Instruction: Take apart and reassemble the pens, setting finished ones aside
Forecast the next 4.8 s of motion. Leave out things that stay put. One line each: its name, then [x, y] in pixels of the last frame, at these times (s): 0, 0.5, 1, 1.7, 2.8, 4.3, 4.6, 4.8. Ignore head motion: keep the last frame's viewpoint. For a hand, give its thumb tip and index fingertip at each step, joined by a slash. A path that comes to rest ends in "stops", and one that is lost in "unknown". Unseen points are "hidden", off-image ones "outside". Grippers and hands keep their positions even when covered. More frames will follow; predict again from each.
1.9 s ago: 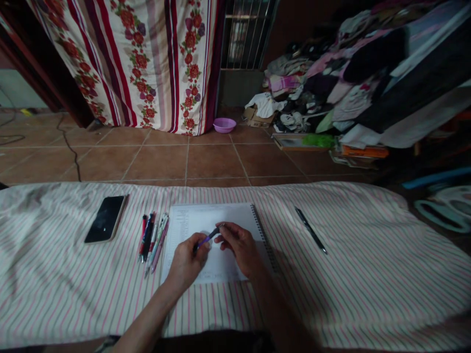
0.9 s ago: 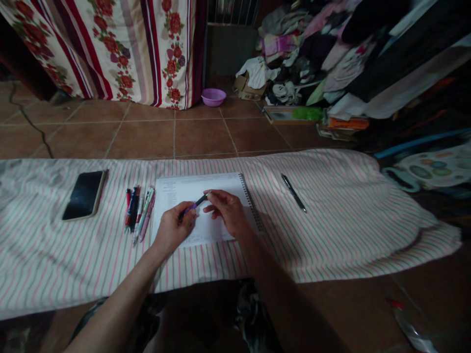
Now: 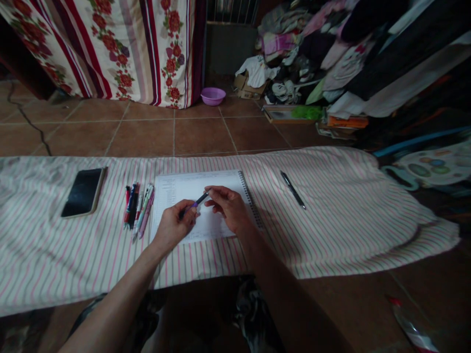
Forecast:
purple pen with black grip: [195, 204] [195, 204] [198, 201] [201, 199] [201, 200] [201, 195] stops
left hand: [197, 209]/[198, 208] [196, 209]/[197, 207] [198, 207]/[200, 206] [196, 208]/[197, 203] [199, 209]/[200, 205] [191, 206]/[191, 214] [189, 207]/[188, 212] [189, 207]/[190, 210]

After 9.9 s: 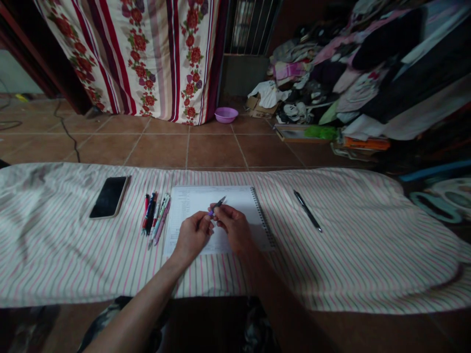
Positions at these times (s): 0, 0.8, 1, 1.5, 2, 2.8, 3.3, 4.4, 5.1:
right hand: [215, 208]/[210, 206] [215, 209]/[212, 207] [217, 209]/[212, 207] [218, 211]/[213, 209] [220, 209]/[215, 203] [220, 209]/[216, 205] [226, 206]/[220, 200] [228, 206]/[223, 202] [228, 208]/[223, 203]

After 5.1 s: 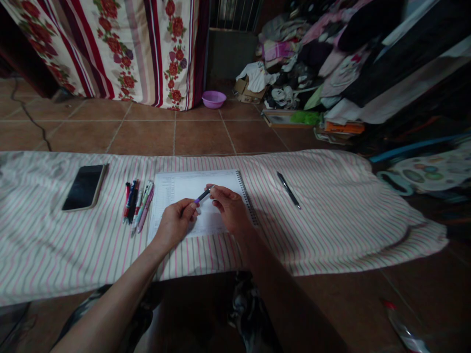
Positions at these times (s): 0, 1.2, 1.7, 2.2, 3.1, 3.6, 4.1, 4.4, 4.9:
purple pen with black grip: [197, 202] [200, 206] [200, 206] [199, 203] [206, 201] [194, 206] [176, 217] [168, 222] [185, 206]
left hand: [197, 204]/[200, 209] [203, 205]/[205, 214] [203, 206]/[206, 215] [201, 204]/[202, 212] [209, 205]/[210, 208] [193, 213]/[198, 216] [166, 229]/[180, 229] [146, 230]/[169, 216] [166, 215]/[184, 202]
right hand: [212, 190]/[208, 186] [210, 190]/[206, 185] [211, 190]/[205, 187] [211, 190]/[206, 186] [220, 187]/[216, 184] [206, 188]/[204, 185] [191, 194]/[191, 192] [187, 199]/[187, 195] [203, 183]/[200, 181]

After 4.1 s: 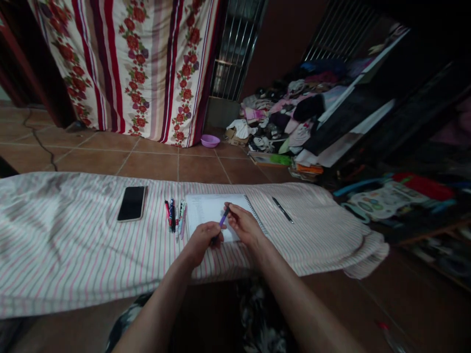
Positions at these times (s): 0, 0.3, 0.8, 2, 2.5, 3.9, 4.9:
purple pen with black grip: [222, 221] [218, 224] [223, 215] [224, 208] [221, 212] [221, 216] [215, 215]
left hand: [223, 225]/[226, 228] [214, 224]/[217, 220] [219, 217]/[226, 211] [224, 213]/[226, 204] [220, 214]/[223, 208] [224, 213]/[226, 217] [217, 212]/[219, 212]
right hand: [229, 206]/[229, 204] [228, 208]/[228, 206] [230, 201]/[228, 199] [228, 198]/[227, 197] [229, 198]/[227, 197] [226, 200]/[221, 199] [225, 202]/[221, 199]

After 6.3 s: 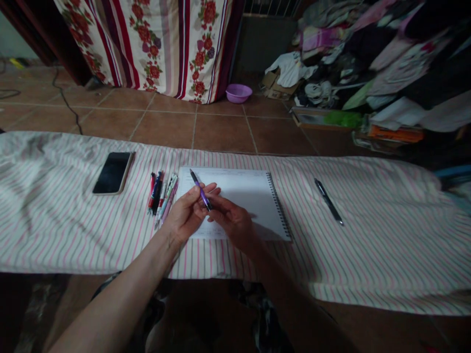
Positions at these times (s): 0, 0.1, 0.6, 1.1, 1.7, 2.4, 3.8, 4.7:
right hand: [208, 213]/[204, 194] [208, 212]/[204, 194] [208, 208]/[204, 191] [209, 209]/[204, 191] [217, 200]/[213, 189] [220, 197]/[211, 187] [219, 197]/[215, 187] [227, 192]/[220, 186]

